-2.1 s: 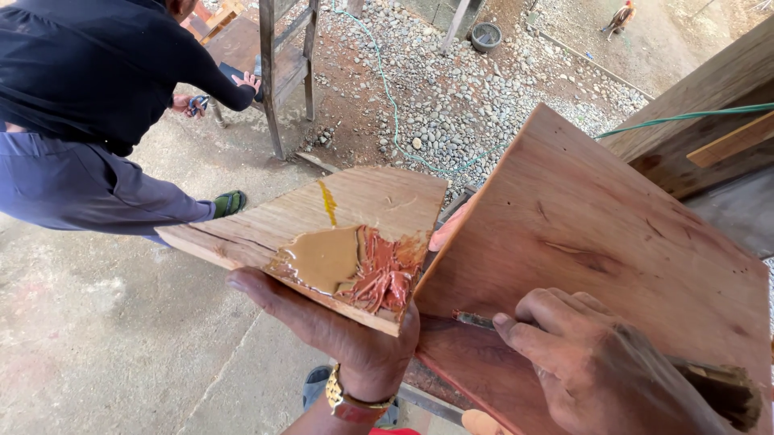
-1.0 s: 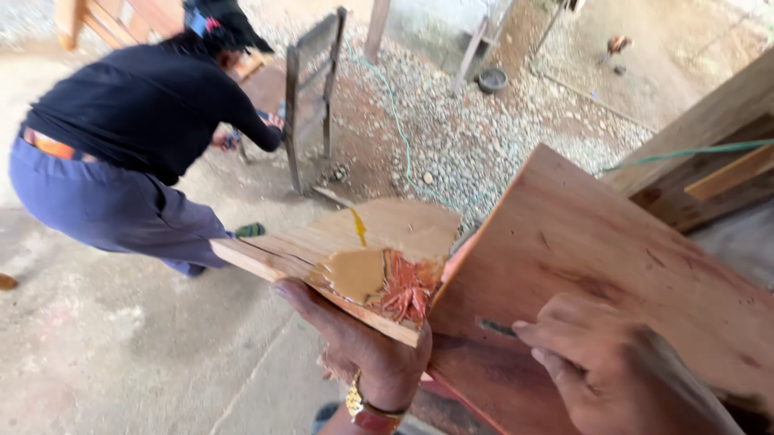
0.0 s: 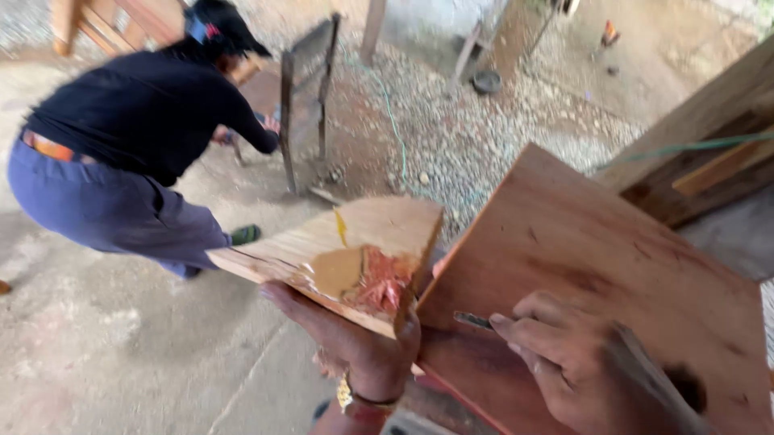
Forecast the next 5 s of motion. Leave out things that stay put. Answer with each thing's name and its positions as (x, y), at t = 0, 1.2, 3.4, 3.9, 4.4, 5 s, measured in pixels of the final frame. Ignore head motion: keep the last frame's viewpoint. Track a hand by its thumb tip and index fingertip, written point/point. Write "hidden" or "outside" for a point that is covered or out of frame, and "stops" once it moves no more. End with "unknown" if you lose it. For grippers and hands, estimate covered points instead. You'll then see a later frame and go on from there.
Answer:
wooden offcut palette with putty: (345, 257) (333, 270) (255, 331) (311, 247) (326, 253) (359, 280)
chisel with dark wooden handle: (580, 356) (620, 369) (640, 392) (593, 385) (539, 413) (525, 430)
left hand: (270, 301)/(292, 245) (384, 288)/(253, 313) (174, 398)/(235, 316) (224, 251)/(261, 212) (245, 240)/(264, 218) (286, 268)/(322, 243)
right hand: (519, 346)/(505, 325) (557, 373)/(526, 346) (654, 390)/(652, 357) (564, 381)/(555, 344) (506, 410)/(495, 377) (504, 415)/(503, 385)

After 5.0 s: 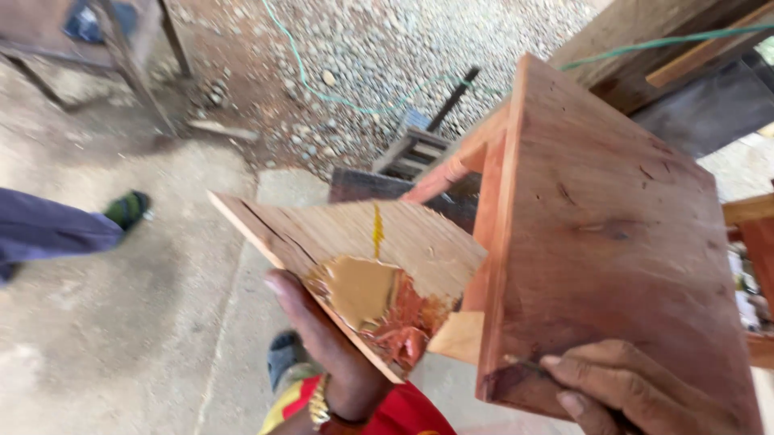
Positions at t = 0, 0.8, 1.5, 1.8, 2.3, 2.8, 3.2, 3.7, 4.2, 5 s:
wooden offcut palette with putty: (363, 272) (405, 287) (427, 299) (417, 284) (436, 300) (441, 301) (449, 303) (442, 297) (420, 288) (422, 299)
chisel with dark wooden handle: (599, 405) (596, 411) (659, 390) (629, 420) (641, 380) (638, 372) (634, 383) (642, 391) (652, 382) (647, 396)
left hand: (269, 288)/(299, 231) (318, 297)/(350, 238) (339, 296)/(380, 254) (329, 288)/(372, 232) (346, 295)/(403, 246) (356, 309)/(447, 269) (356, 305)/(419, 256) (357, 295)/(405, 233) (337, 287)/(412, 229) (344, 324)/(408, 225)
right hand: (566, 389)/(563, 361) (527, 397)/(525, 370) (585, 361)/(583, 335) (562, 423)/(555, 388) (562, 361)/(557, 334) (557, 356)/(544, 324) (545, 378)/(538, 349) (559, 422)/(548, 384) (560, 404)/(545, 370) (548, 397)/(544, 373)

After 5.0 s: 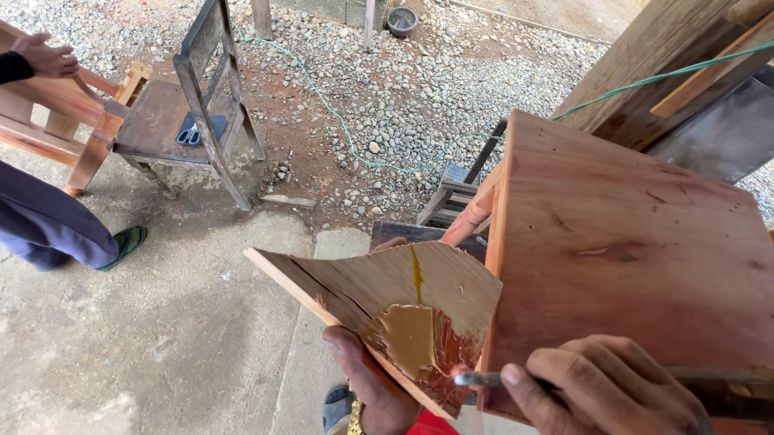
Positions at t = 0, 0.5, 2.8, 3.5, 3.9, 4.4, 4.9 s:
wooden offcut palette with putty: (397, 311) (396, 312) (433, 280) (387, 311) (380, 307) (376, 299) (385, 304)
chisel with dark wooden handle: (611, 387) (607, 406) hidden (584, 390) (586, 391) (551, 407) (548, 393)
left hand: (323, 331)/(387, 249) (330, 345)/(390, 248) outside/(304, 389) (324, 341)/(378, 249) (310, 332)/(357, 259) (300, 320)/(341, 278) (309, 324)/(344, 269)
right hand: (524, 396)/(514, 372) (544, 418)/(518, 380) (515, 316)/(498, 297) (498, 401)/(490, 365) (508, 401)/(495, 363) (508, 400)/(493, 365) (500, 405)/(488, 365)

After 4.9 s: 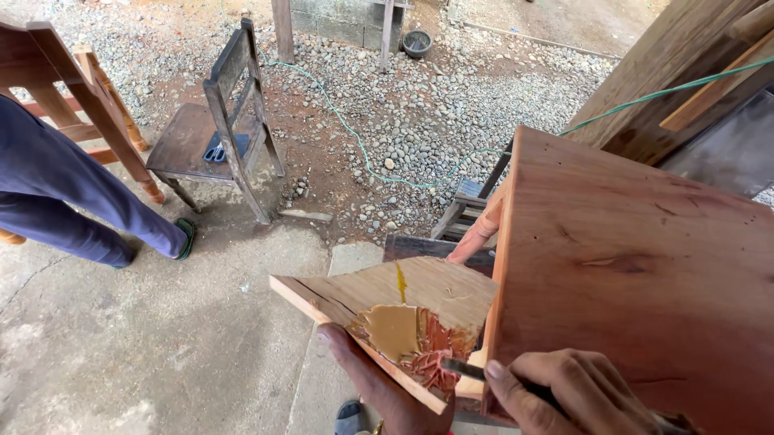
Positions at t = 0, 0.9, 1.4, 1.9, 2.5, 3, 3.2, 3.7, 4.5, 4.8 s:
wooden offcut palette with putty: (393, 317) (408, 320) (413, 318) (419, 322) (399, 322) (416, 322) (420, 319) (412, 317) (408, 315) (362, 308)
chisel with dark wooden handle: (556, 399) (552, 391) (552, 401) (560, 395) (546, 406) (537, 404) (542, 404) (534, 405) (528, 417) (617, 402)
left hand: (320, 338)/(353, 285) (329, 328)/(371, 277) (332, 331)/(371, 281) (334, 330)/(371, 282) (323, 351)/(348, 302) (366, 347)/(372, 301) (358, 351)/(372, 303) (432, 344)/(345, 319) (333, 328)/(369, 277) (311, 322)/(360, 270)
right hand: (510, 412)/(495, 372) (513, 405)/(495, 365) (515, 413)/(500, 377) (523, 397)/(509, 367) (524, 406)/(510, 372) (507, 406)/(497, 383) (512, 407)/(507, 385) (536, 421)/(522, 380) (539, 432)/(508, 395) (577, 399)/(566, 373)

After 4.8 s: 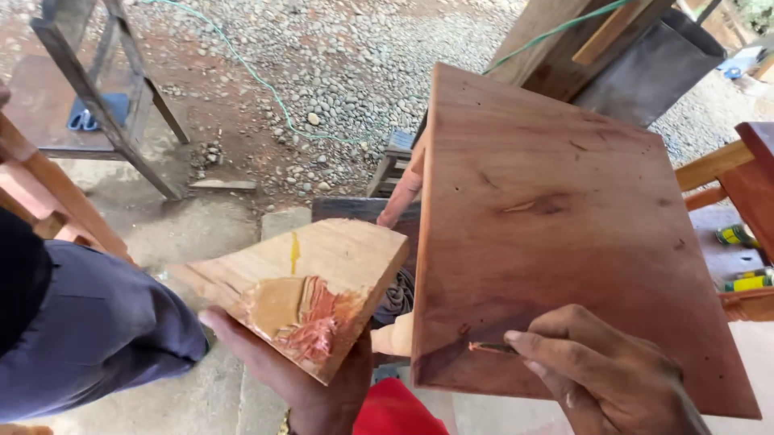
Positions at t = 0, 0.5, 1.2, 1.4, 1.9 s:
wooden offcut palette with putty: (302, 284) (332, 261) (253, 339) (247, 340) (255, 345)
chisel with dark wooden handle: (568, 360) (556, 367) (522, 361) (523, 368) (546, 366)
left hand: (239, 307)/(300, 240) (237, 272)/(320, 221) (152, 360)/(235, 297) (148, 363)/(230, 299) (154, 368)/(223, 302)
right hand: (530, 359)/(520, 336) (498, 376)/(482, 352) (479, 385)/(447, 360) (494, 400)/(456, 365) (504, 400)/(470, 359)

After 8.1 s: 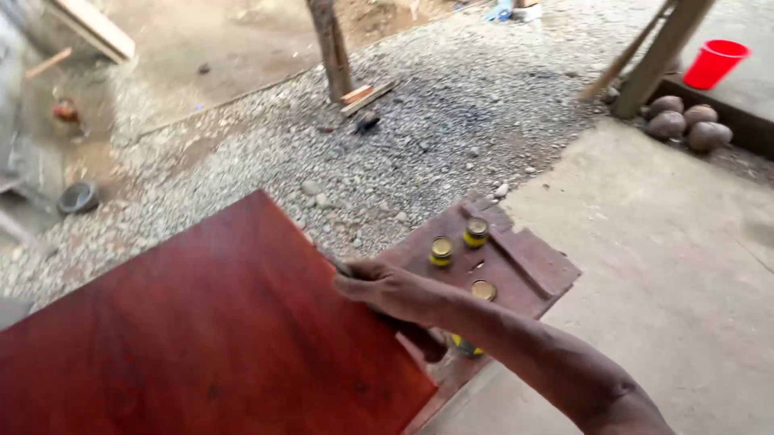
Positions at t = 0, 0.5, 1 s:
chisel with dark wooden handle: (377, 302) (736, 76) outside
dark red stained small table: (212, 344) (501, 146) (647, 125)
right hand: (342, 275)/(336, 286) (734, 13)/(705, 83) outside

